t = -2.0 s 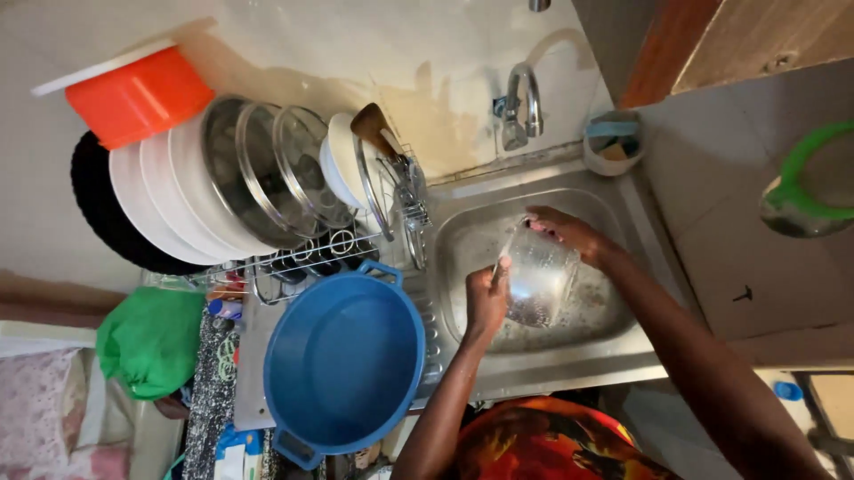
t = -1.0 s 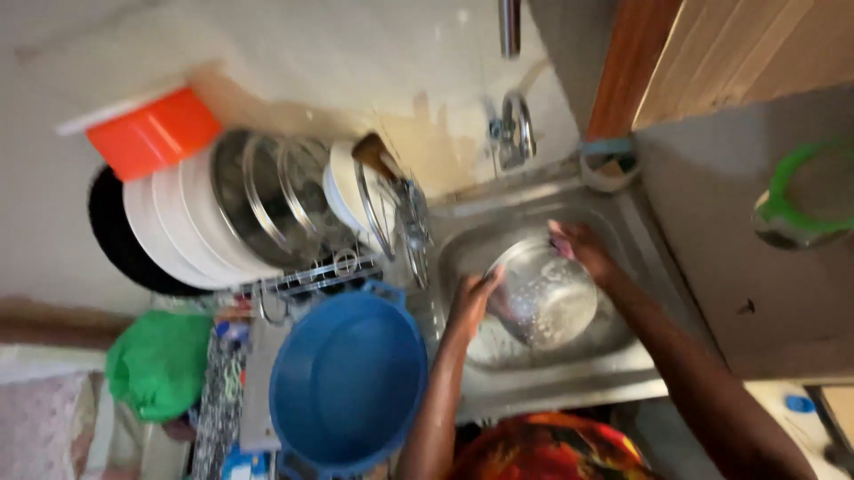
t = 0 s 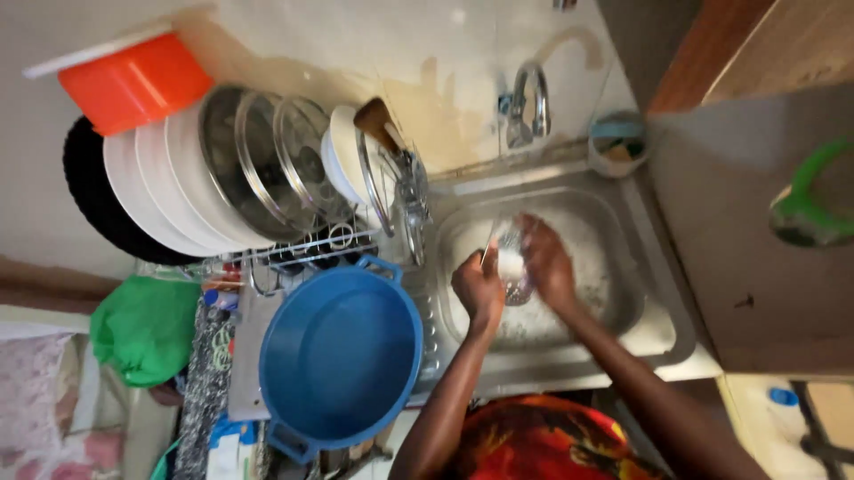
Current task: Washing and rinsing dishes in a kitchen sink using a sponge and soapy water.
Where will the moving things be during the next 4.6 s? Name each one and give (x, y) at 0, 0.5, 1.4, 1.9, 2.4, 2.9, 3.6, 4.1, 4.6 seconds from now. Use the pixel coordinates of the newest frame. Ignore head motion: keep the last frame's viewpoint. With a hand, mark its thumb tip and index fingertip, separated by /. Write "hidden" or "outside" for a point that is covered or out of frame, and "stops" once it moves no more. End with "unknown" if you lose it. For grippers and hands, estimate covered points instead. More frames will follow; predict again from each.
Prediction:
small metal pot: (514, 267) (506, 256) (510, 276) (516, 282) (515, 281) (517, 273) (518, 278) (513, 247) (536, 281)
pink sponge: (526, 241) (548, 235) (506, 253) (526, 248) (523, 254) (519, 231) (516, 243) hidden hidden
left hand: (493, 251)/(492, 280) (464, 259)/(478, 276) (474, 257)/(493, 274) (475, 261)/(488, 273) (473, 256)/(487, 269) (485, 257)/(493, 285) (498, 264)/(494, 293) (468, 263)/(485, 264) (483, 267)/(495, 260)
right hand: (532, 240)/(530, 220) (550, 241)/(552, 213) (496, 274)/(489, 247) (529, 247)/(519, 232) (520, 262)/(506, 236) (527, 246)/(519, 246) (529, 252)/(513, 236) (568, 251)/(556, 239) (529, 215)/(532, 227)

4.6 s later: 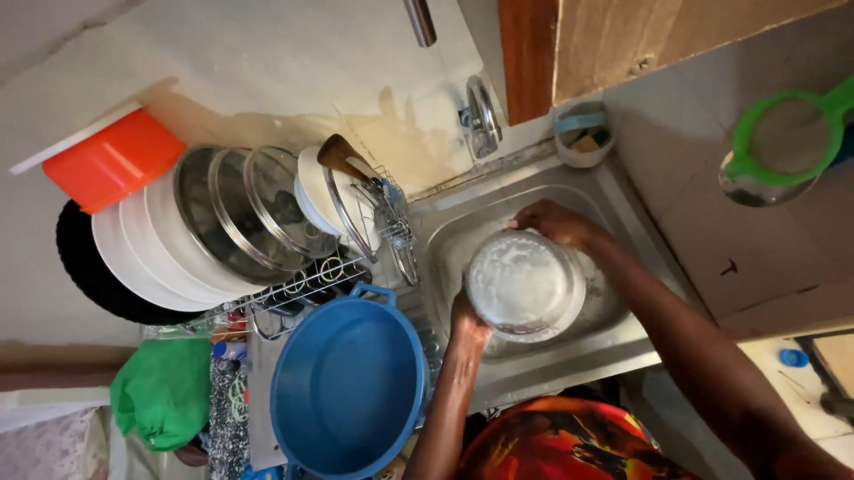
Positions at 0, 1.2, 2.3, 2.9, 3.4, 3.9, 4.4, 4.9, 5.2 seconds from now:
small metal pot: (524, 284) (493, 289) (527, 304) (513, 288) (519, 298) (510, 289) (483, 303) (497, 294) (492, 281)
pink sponge: hidden (507, 253) (507, 258) (510, 248) (514, 251) (516, 235) (502, 345) stops
left hand: (472, 278)/(483, 269) (455, 278)/(468, 283) (476, 282)/(488, 291) (483, 276)/(490, 291) (470, 269)/(490, 296) (457, 265)/(467, 286) (451, 287)/(458, 292) (488, 272)/(483, 272) (475, 269)/(472, 274)
right hand: (506, 221)/(512, 232) (519, 263)/(513, 251) (509, 272)/(508, 268) (517, 257)/(503, 254) (506, 262)/(507, 252) (516, 248)/(514, 254) (582, 258)/(582, 256) (482, 258)/(474, 260) (557, 240)/(543, 240)

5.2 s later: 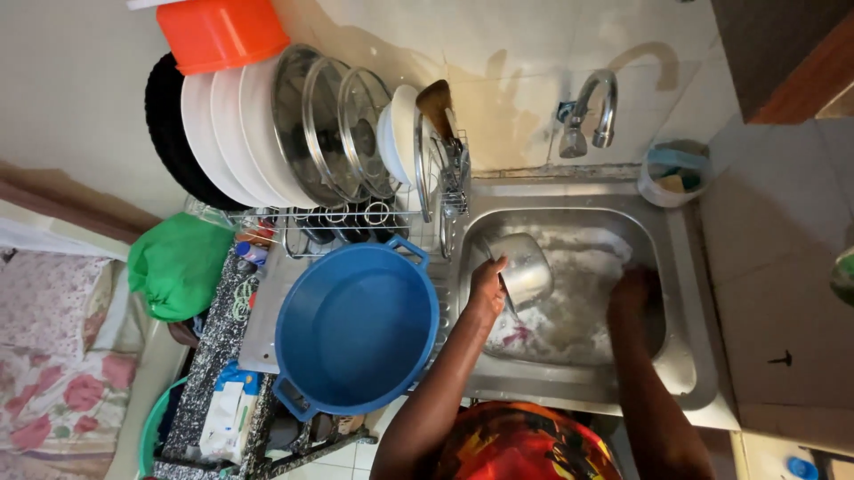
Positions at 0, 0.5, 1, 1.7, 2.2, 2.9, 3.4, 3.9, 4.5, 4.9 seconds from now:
small metal pot: (518, 271) (540, 260) (606, 254) (503, 247) (492, 241) (497, 267) (509, 262) (499, 269) (530, 255) (574, 231)
left hand: (506, 254)/(501, 258) (547, 245)/(532, 241) (525, 244)/(526, 251) (474, 253)/(473, 251) (460, 249)/(456, 241) (473, 263)/(470, 265) (492, 258)/(487, 249) (487, 255)/(480, 248) (527, 254)/(523, 247) (534, 241)/(538, 230)
right hand: (602, 255)/(586, 250) (548, 279)/(562, 240) (609, 286)/(652, 268) (605, 273)/(604, 275) (536, 295)/(534, 282) (588, 246)/(576, 238) (504, 284)/(500, 289) (605, 261)/(610, 255) (554, 252)/(561, 229) (599, 240)/(592, 232)

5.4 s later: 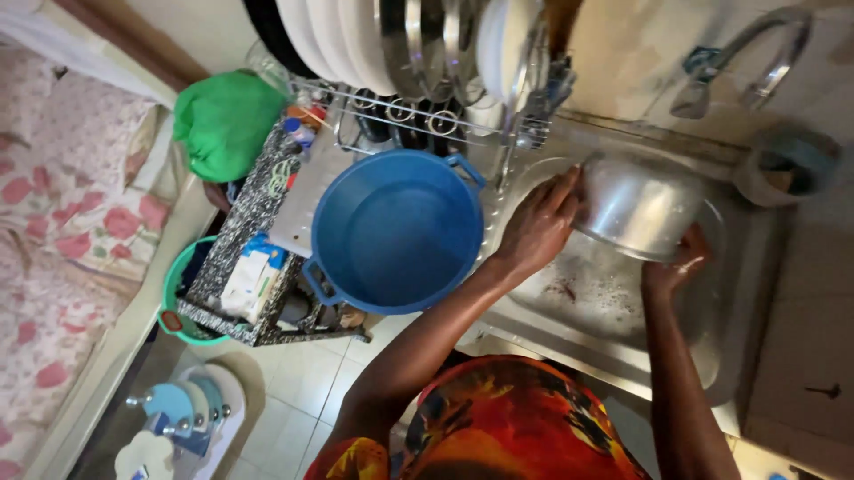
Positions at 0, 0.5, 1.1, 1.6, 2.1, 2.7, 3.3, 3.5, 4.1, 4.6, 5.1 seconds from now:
small metal pot: (636, 205) (397, 198) (392, 218) (382, 220) (374, 209) (380, 223) (366, 204) (367, 211) (421, 239) (396, 222) (373, 213)
left hand: (566, 214)/(576, 199) (346, 225)/(350, 211) (381, 203)/(387, 180) (386, 177)/(385, 178) (359, 159)/(365, 171) (372, 183)/(375, 184) (338, 153)/(356, 174) (364, 177)/(363, 191) (396, 212)/(397, 208) (353, 205)/(359, 171) (342, 174)/(356, 169)
right hand: (675, 227)/(667, 234) (439, 201)/(435, 169) (422, 197)/(433, 197) (389, 194)/(394, 200) (387, 230)/(379, 234) (395, 219)/(401, 213) (370, 191)/(360, 200) (333, 181)/(336, 186) (389, 276)/(399, 270) (411, 245)/(415, 235) (385, 196)/(379, 205)

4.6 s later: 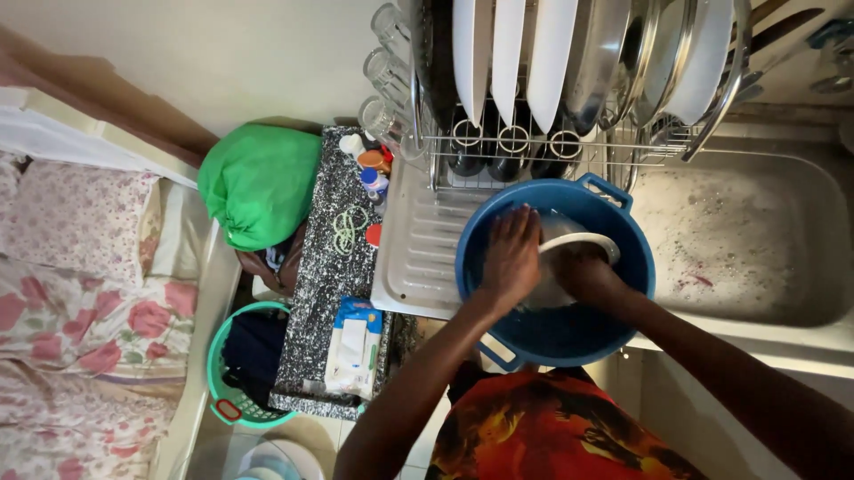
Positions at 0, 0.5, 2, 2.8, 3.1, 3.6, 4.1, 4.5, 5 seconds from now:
small metal pot: (563, 260) (548, 258) (559, 267) (537, 246) (531, 249) (541, 257) (538, 261) (550, 269) (546, 286)
left hand: (533, 256)/(536, 217) (519, 225)/(520, 215) (548, 250)/(574, 231) (549, 232)/(549, 216) (549, 224)/(544, 211) (554, 225)/(553, 212) (528, 216)/(525, 209) (515, 247)/(514, 250) (523, 236)/(517, 242)
right hand: (563, 277)/(562, 266) (541, 235)/(538, 246) (554, 212)/(548, 220) (542, 269)/(537, 255) (535, 295)/(529, 288) (532, 237)/(536, 247) (538, 240)/(519, 248) (523, 316)/(523, 306) (556, 336)/(560, 344)

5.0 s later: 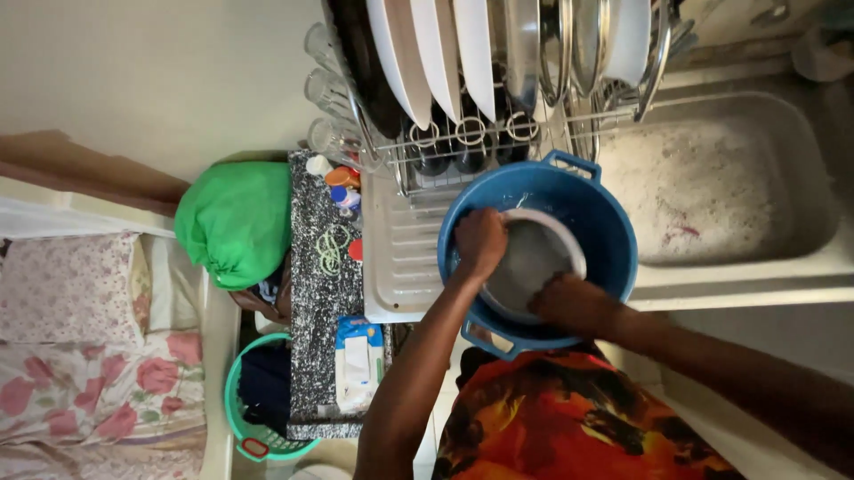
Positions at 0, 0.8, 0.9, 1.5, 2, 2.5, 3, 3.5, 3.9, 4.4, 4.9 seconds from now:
small metal pot: (530, 264) (523, 240) (524, 239) (538, 233) (532, 222) (522, 214) (544, 197) (549, 207) (523, 233) (499, 227) (826, 332)
left hand: (499, 219)/(494, 226) (505, 228)/(503, 200) (501, 224)/(501, 199) (533, 223)/(539, 199) (515, 215)/(514, 191) (552, 218)/(564, 184) (571, 220)/(602, 204) (460, 196)/(483, 171) (443, 220)/(458, 215) (356, 266)/(346, 270) (516, 204)/(509, 207)
right hand: (548, 311)/(554, 319) (503, 245)/(517, 243) (510, 232)/(514, 243) (559, 216)/(551, 221) (525, 222)/(516, 227) (533, 262)/(538, 255) (537, 216)/(536, 211) (604, 192)/(583, 184) (604, 195)/(579, 190) (618, 202)/(590, 196) outside

